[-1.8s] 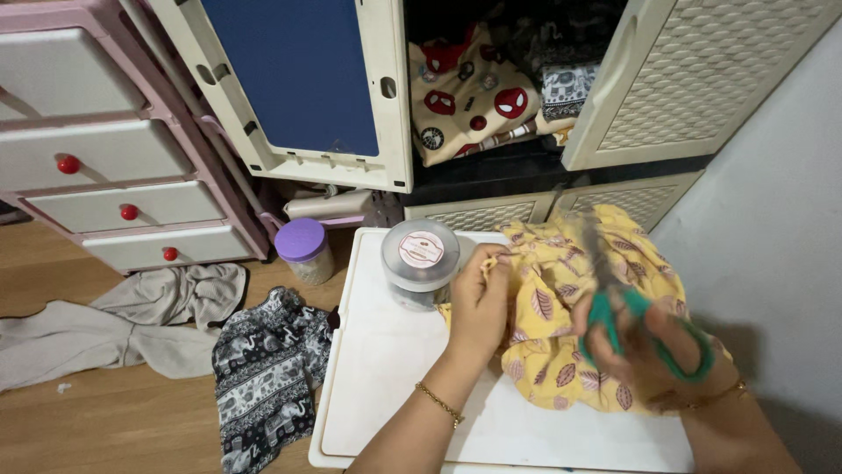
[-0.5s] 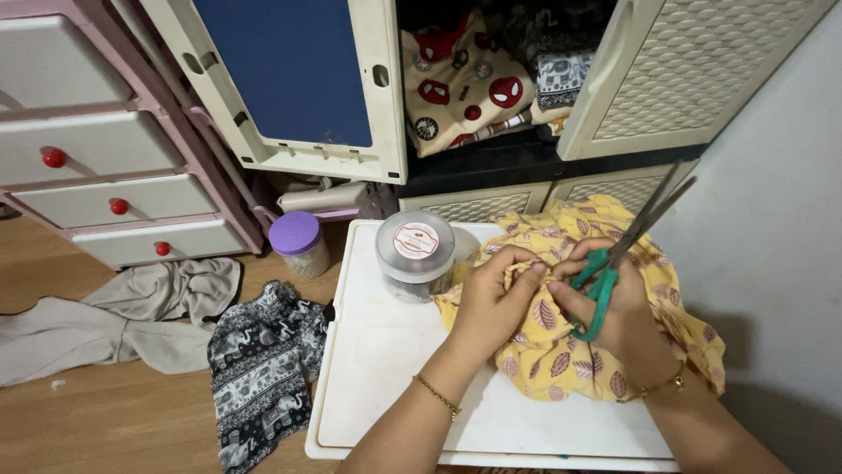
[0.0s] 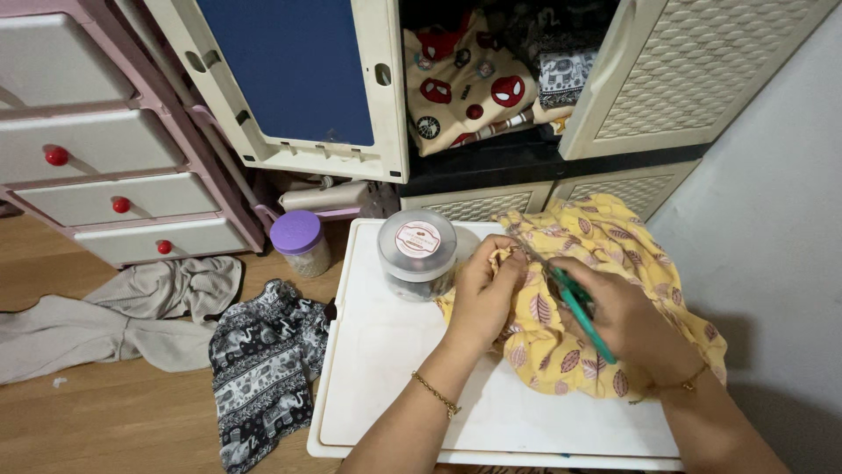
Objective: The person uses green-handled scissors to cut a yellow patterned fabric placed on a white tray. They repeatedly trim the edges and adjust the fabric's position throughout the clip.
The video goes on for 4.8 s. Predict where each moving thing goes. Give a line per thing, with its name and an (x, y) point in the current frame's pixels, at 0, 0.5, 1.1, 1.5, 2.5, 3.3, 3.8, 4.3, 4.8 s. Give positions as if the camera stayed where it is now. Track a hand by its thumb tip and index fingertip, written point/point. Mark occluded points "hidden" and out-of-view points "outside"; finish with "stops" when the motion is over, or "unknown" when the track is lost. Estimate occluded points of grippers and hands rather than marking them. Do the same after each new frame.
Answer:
left hand: (519, 255)/(521, 258) (518, 256)/(524, 255) (514, 254)/(524, 247) (514, 249)/(522, 253) (510, 257)/(518, 262) (515, 253)/(524, 261) (516, 262)/(528, 268) (502, 243)/(517, 243) (517, 252)/(524, 252)
right hand: (555, 313)/(550, 263) (557, 309)/(554, 264) (562, 311)/(562, 278) (547, 299)/(557, 267) (536, 311)/(558, 305) (536, 320)/(550, 282) (543, 318)/(561, 304) (549, 303)/(566, 297) (545, 320)/(560, 284)

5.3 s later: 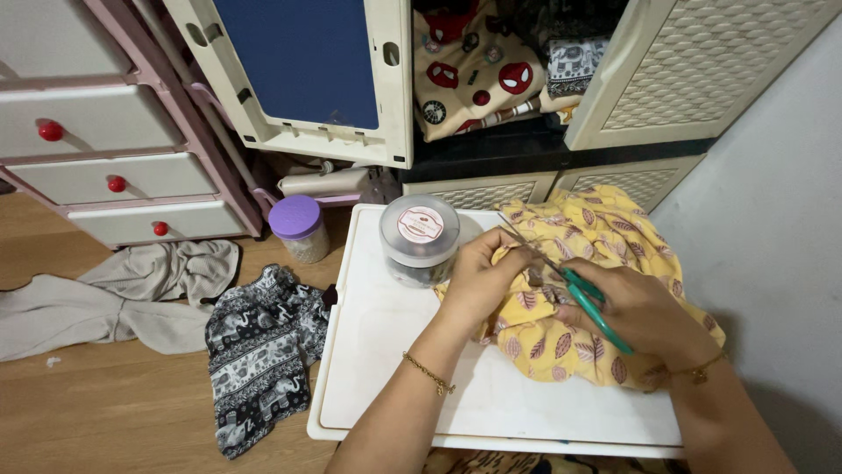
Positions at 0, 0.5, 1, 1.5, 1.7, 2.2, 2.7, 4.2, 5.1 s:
green-handled scissors: (563, 274) (566, 280) (572, 270) (573, 276) (567, 275) (568, 280) (571, 278) (573, 279) (775, 187)
yellow leaf-patterned fabric: (583, 286) (583, 285) (582, 287) (583, 285) (583, 286) (582, 286) (583, 286) (581, 284) (620, 289)
left hand: (528, 252)/(530, 255) (522, 263)/(529, 259) (520, 241)/(525, 240) (517, 242)/(520, 245) (528, 254)/(533, 253) (525, 257)/(532, 256) (533, 254)/(538, 265) (524, 265)/(532, 274) (533, 282)/(531, 279)
right hand: (548, 318)/(558, 269) (551, 316)/(562, 289) (551, 312)/(567, 276) (556, 321)/(563, 277) (552, 321)/(561, 279) (551, 316)/(559, 284) (553, 317)/(566, 285) (562, 300)/(559, 301) (690, 214)/(723, 191)

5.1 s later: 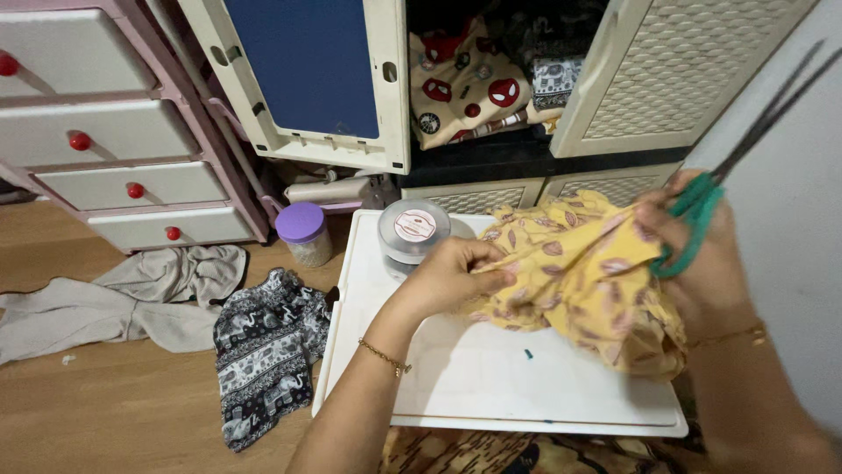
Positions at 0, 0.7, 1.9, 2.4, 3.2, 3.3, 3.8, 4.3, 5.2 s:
green-handled scissors: (710, 184) (688, 228) (638, 267) (647, 267) (627, 266) (634, 260) (580, 266) (580, 264) (563, 286)
yellow leaf-patterned fabric: (585, 276) (556, 264) (548, 273) stops
left hand: (510, 271)/(509, 271) (454, 173)/(467, 187) (553, 274)/(549, 267) (549, 258)/(550, 257) (555, 286)/(555, 278) (557, 274)/(557, 271) (524, 224)/(529, 229) (500, 218)/(516, 219) (513, 221)/(512, 212)
right hand: (643, 209)/(670, 189) (618, 260)/(639, 239) (583, 286)/(607, 264) (593, 266)/(622, 256) (580, 271)/(608, 257) (585, 267)/(613, 254) (552, 289)/(561, 272) (555, 293)/(569, 252) (558, 313)/(569, 323)

